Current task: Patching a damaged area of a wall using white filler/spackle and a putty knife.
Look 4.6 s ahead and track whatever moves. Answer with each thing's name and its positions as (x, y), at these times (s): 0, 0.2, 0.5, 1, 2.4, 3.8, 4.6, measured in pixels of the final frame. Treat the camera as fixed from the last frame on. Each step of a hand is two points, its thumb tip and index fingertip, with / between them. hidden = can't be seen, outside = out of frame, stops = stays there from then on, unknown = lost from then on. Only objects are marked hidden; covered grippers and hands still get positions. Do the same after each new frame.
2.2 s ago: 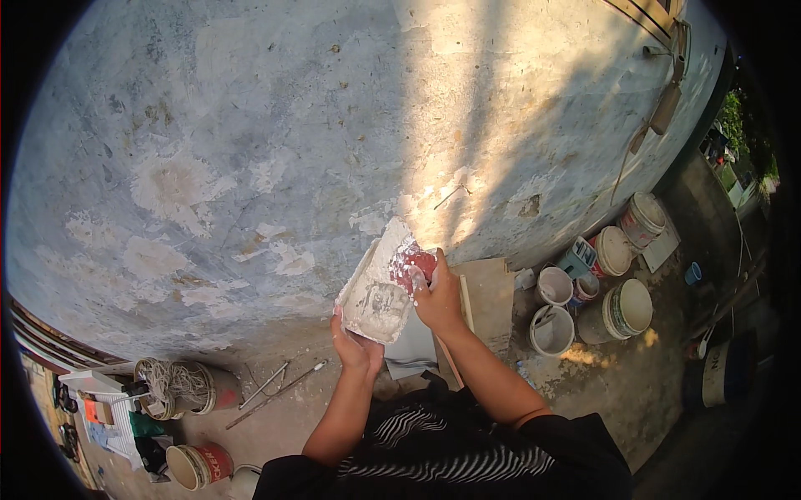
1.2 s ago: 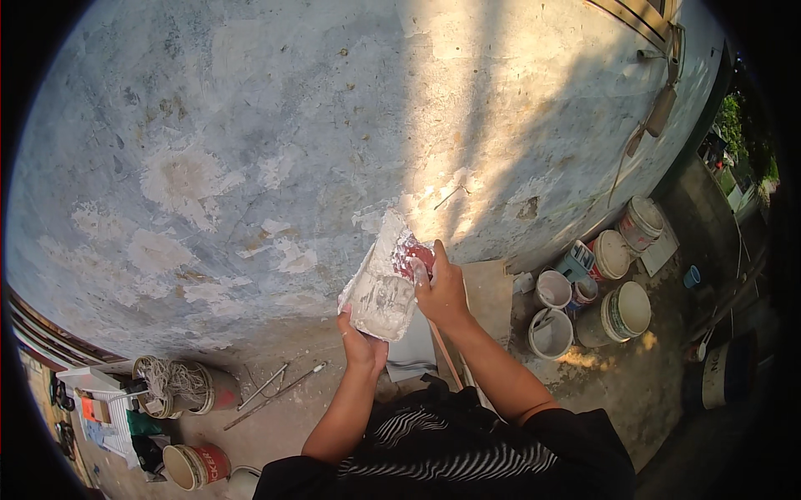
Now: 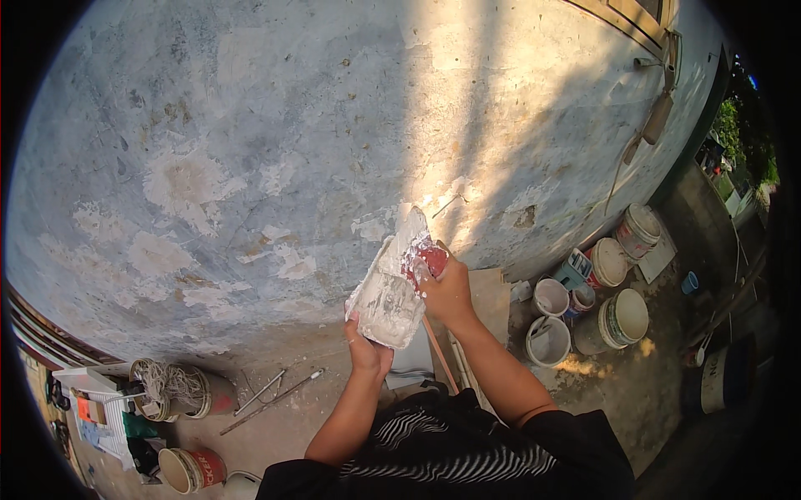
rectangular plastic filler tray: (387, 300) (381, 301) (382, 307) (382, 305) (388, 293) (331, 339) (308, 346)
red-handled putty knife: (418, 250) (394, 281) (397, 273) (403, 268) (374, 305) (370, 334) (397, 294)
left hand: (353, 309)/(370, 288) (349, 307)/(366, 285) (349, 309)/(369, 289) (348, 308)/(367, 287) (328, 307)/(360, 290) (294, 347)/(319, 332) (267, 356)/(291, 343)
right hand: (416, 267)/(424, 248) (404, 285)/(410, 264) (407, 283)/(408, 270) (410, 280)/(416, 256) (390, 320)/(387, 290) (376, 343)/(370, 336) (398, 293)/(397, 291)

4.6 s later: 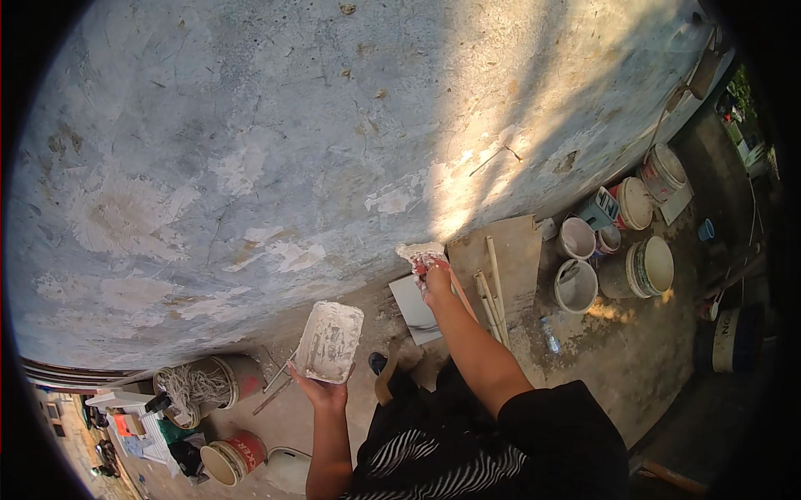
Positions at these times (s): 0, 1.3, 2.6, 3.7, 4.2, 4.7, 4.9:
red-handled putty knife: (423, 259) (440, 270) (439, 251) (410, 275) (404, 271) (417, 276) (402, 266)
left hand: (287, 364)/(311, 340) (289, 365)/(313, 341) (295, 362)/(320, 343) (302, 358)/(327, 341) (299, 361)/(324, 344) (300, 360)/(324, 344) (295, 365)/(319, 348)
right hand: (424, 257)/(423, 255) (442, 269)/(439, 268) (440, 249)/(439, 248) (418, 278)/(416, 276) (405, 269)/(402, 269) (418, 279)/(417, 278) (398, 267)/(402, 260)

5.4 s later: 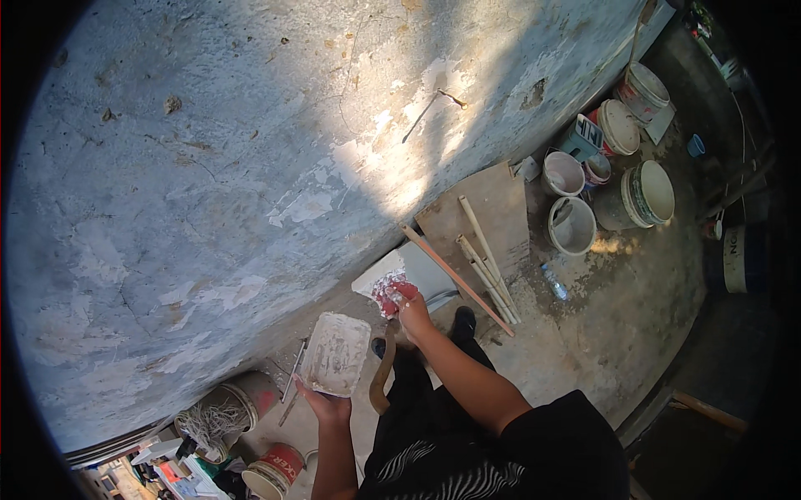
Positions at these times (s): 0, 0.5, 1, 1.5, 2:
rectangular plastic filler tray: (335, 354) (329, 368) (332, 361) (328, 365) (314, 377)
red-handled putty knife: (386, 284) (394, 237) (406, 245) (400, 258) (369, 266)
left hand: (292, 376)/(314, 350) (290, 387)/(312, 362) (291, 383)/(312, 358) (289, 386)/(310, 360) (277, 399)/(297, 374)
right hand: (387, 289)/(384, 287) (397, 236)/(395, 232) (407, 242)/(405, 238) (408, 254)/(403, 251) (372, 263)/(366, 261)

